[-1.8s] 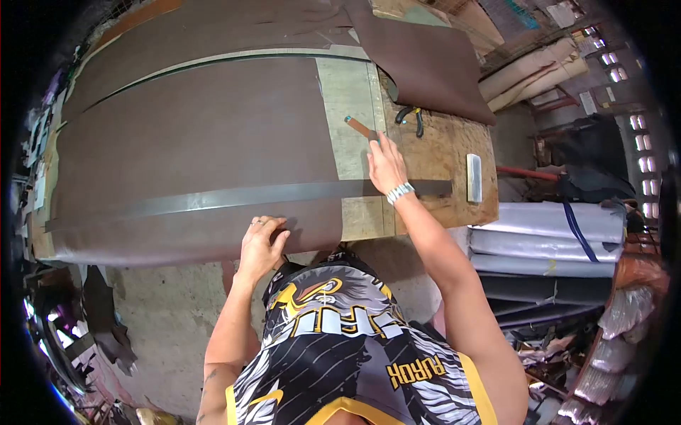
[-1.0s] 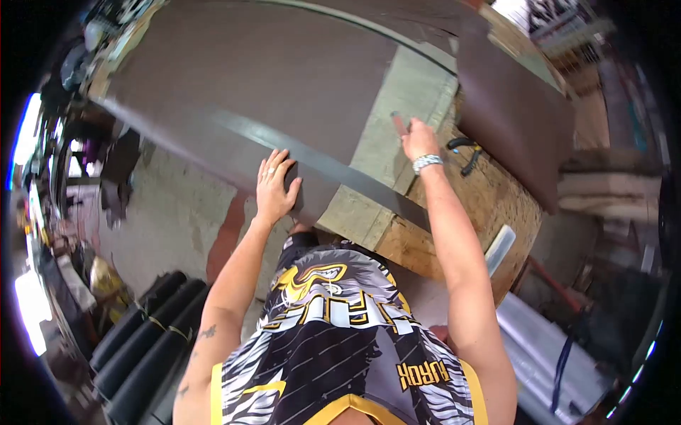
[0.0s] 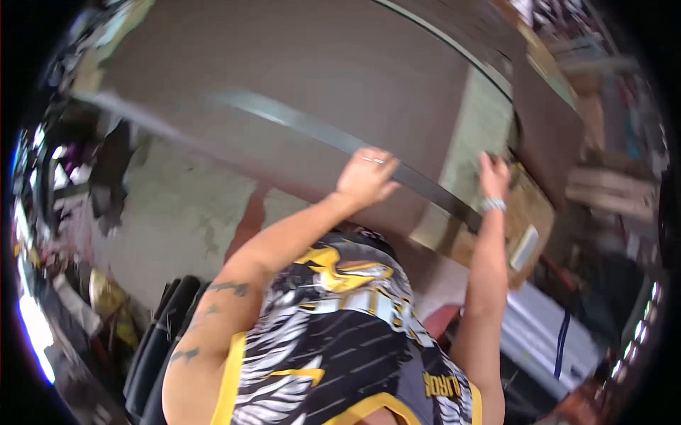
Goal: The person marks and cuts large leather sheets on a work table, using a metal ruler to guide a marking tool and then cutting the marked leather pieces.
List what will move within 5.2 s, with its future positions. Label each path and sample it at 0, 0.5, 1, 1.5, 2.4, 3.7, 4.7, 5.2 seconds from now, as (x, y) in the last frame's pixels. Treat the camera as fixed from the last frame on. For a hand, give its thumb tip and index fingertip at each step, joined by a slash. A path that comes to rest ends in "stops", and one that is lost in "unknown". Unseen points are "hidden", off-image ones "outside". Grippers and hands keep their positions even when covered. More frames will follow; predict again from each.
brown and blue utility knife: (494, 160) (487, 176) (484, 186) (332, 88) (110, 44) (112, 45) outside (271, 107)
large brown leather panel: (309, 66) (309, 66) (309, 66) (309, 66) (309, 66) (309, 66) (309, 66) (220, 33)
small leather finger guard: hidden hidden hidden hidden hidden (108, 53) hidden (180, 19)
left hand: (395, 185)/(394, 163) (399, 186)/(400, 149) (289, 100)/(253, 77) (180, 74)/(169, 58) (112, 74)/(106, 70) (113, 73)/(106, 70) (113, 58)/(107, 61) (115, 51)/(110, 55)
right hand: (483, 154)/(485, 158) (484, 166)/(478, 170) (480, 175)/(475, 179) (467, 135)/(467, 148) (100, 52)/(112, 50) (106, 57)/(112, 53) unknown

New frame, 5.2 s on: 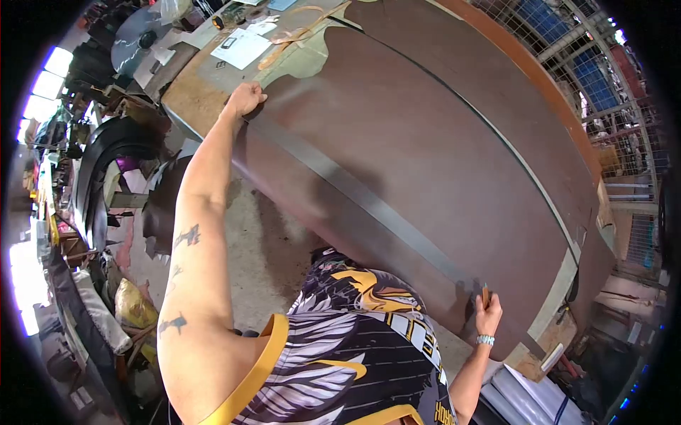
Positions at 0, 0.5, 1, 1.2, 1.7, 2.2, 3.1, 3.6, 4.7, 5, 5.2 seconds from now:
brown and blue utility knife: (485, 297) (508, 312) (526, 247) (458, 185) (315, 116) (324, 123) (312, 123) (297, 109) (283, 93) (304, 102) (300, 95)
large brown leather panel: (415, 159) (416, 157) (401, 154) (352, 98) stops
small leather finger guard: (495, 235) (510, 303) (527, 222) (456, 160) (280, 98) hidden hidden hidden hidden hidden hidden
left hand: (267, 98)/(257, 99) (275, 95)/(264, 98) (267, 89)/(257, 90) (251, 133)/(235, 130) (254, 133)/(235, 134) (252, 134)/(235, 133) (254, 133)/(241, 125) (254, 134)/(240, 127) stops
right hand: (480, 295)/(489, 301) (505, 304)/(504, 306) (532, 226)/(520, 232) (462, 165)/(450, 165) (280, 105)/(280, 103) (279, 114)/(285, 114) (271, 112)/(275, 112) (256, 101)/(267, 103) (243, 100)/(253, 99) (253, 107)/(260, 106) (254, 104)/(262, 102)

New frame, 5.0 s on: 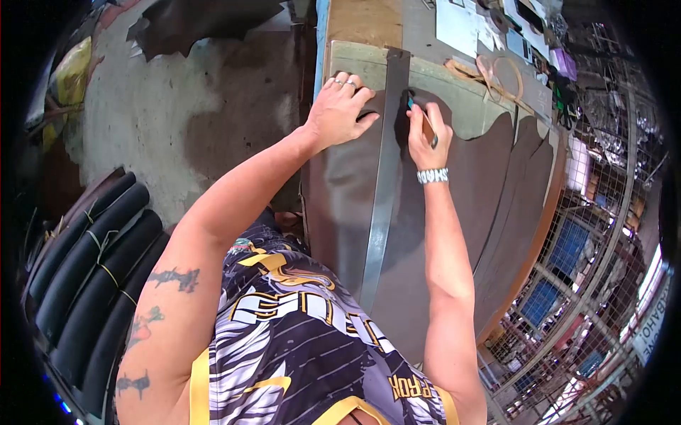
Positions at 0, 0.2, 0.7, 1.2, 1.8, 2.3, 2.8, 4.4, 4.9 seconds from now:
brown and blue utility knife: (424, 123) (430, 115) (433, 210) (361, 345) (359, 379) (373, 377) stops
large brown leather panel: (466, 212) (466, 212) (466, 212) (441, 281) (421, 323) (431, 374) (440, 346) hidden hidden
left hand: (373, 115)/(372, 94) (373, 114)/(372, 94) (386, 114)/(386, 98) (459, 133)/(465, 113) (430, 210)/(428, 203) (481, 310)/(481, 292) (498, 174)/(486, 159) unknown
right hand: (416, 104)/(420, 111) (420, 101)/(423, 108) (428, 197)/(428, 196) (356, 337)/(363, 342) (358, 375)/(360, 381) (376, 373)/(365, 356) (392, 364)/(395, 359) unknown

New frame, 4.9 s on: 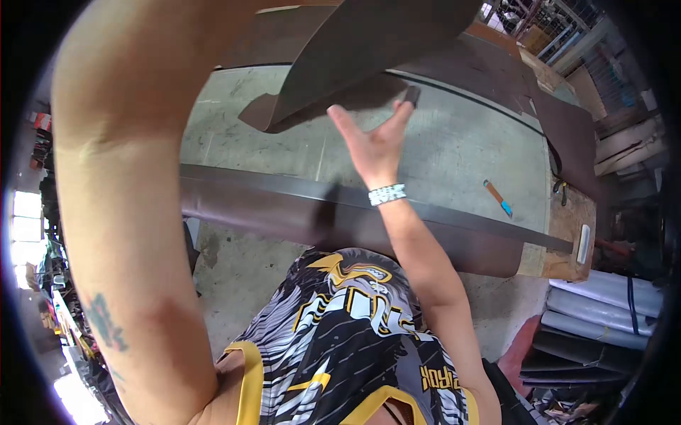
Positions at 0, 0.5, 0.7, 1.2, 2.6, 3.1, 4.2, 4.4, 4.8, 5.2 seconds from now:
large brown leather panel: hidden (395, 10) (442, 3) (364, 36) (352, 55) (344, 55) (391, 48) stops
small leather finger guard: hidden hidden hidden hidden hidden hidden (413, 97) (407, 124) (427, 163) (491, 206)

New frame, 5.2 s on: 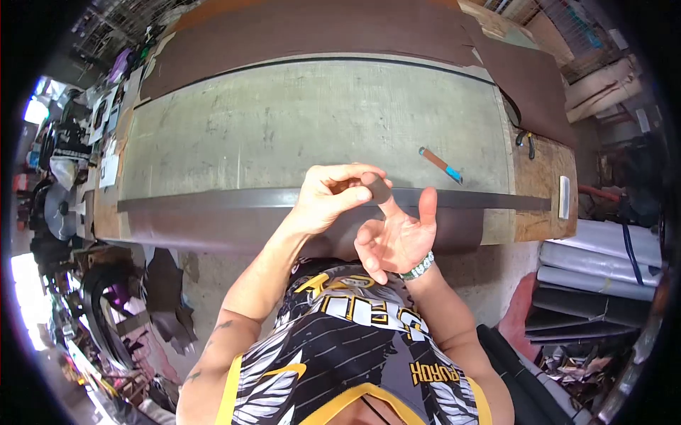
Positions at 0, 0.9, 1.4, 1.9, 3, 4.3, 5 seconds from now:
small leather finger guard: (377, 189) (392, 188) (405, 190) (387, 177) (355, 150) (358, 142) (362, 139)
left hand: (369, 196)/(381, 173) (394, 202)/(401, 175) (409, 206)/(416, 182) (384, 205)/(377, 167) (338, 156)/(346, 146) (345, 145)/(346, 142) (348, 146)/(347, 140)
right hand: (430, 184)/(366, 173) (435, 157)/(390, 188) (452, 170)/(399, 189) (396, 196)/(400, 169) (358, 157)/(364, 144) (365, 148)/(371, 145) (369, 146)/(374, 142)

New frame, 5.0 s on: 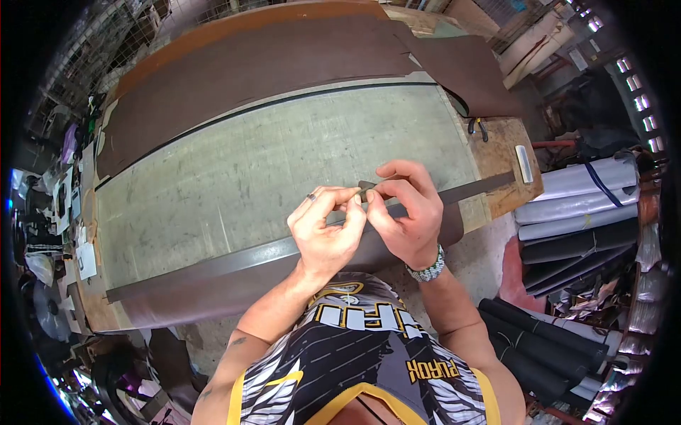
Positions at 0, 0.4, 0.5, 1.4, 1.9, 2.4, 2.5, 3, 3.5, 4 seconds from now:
small leather finger guard: (366, 190) (371, 184) (369, 189) (360, 170) (372, 170) (370, 171) (371, 168) (372, 181) (377, 178) (371, 175)
left hand: (353, 199)/(352, 194) (369, 207)/(363, 193) (367, 213)/(354, 195) (355, 188)/(349, 188) (367, 184)/(362, 187) (363, 170)/(364, 149) (364, 172)/(369, 154) (373, 179)/(358, 183) (365, 176)/(356, 185) (360, 174)/(350, 179)
right hand: (374, 195)/(378, 191) (382, 195)/(385, 186) (378, 199)/(380, 189) (371, 185)/(377, 178) (378, 181)/(384, 177) (382, 183)/(387, 177) (384, 181)/(389, 176) (381, 190)/(384, 183) (386, 185)/(393, 180) (381, 181)/(389, 177)

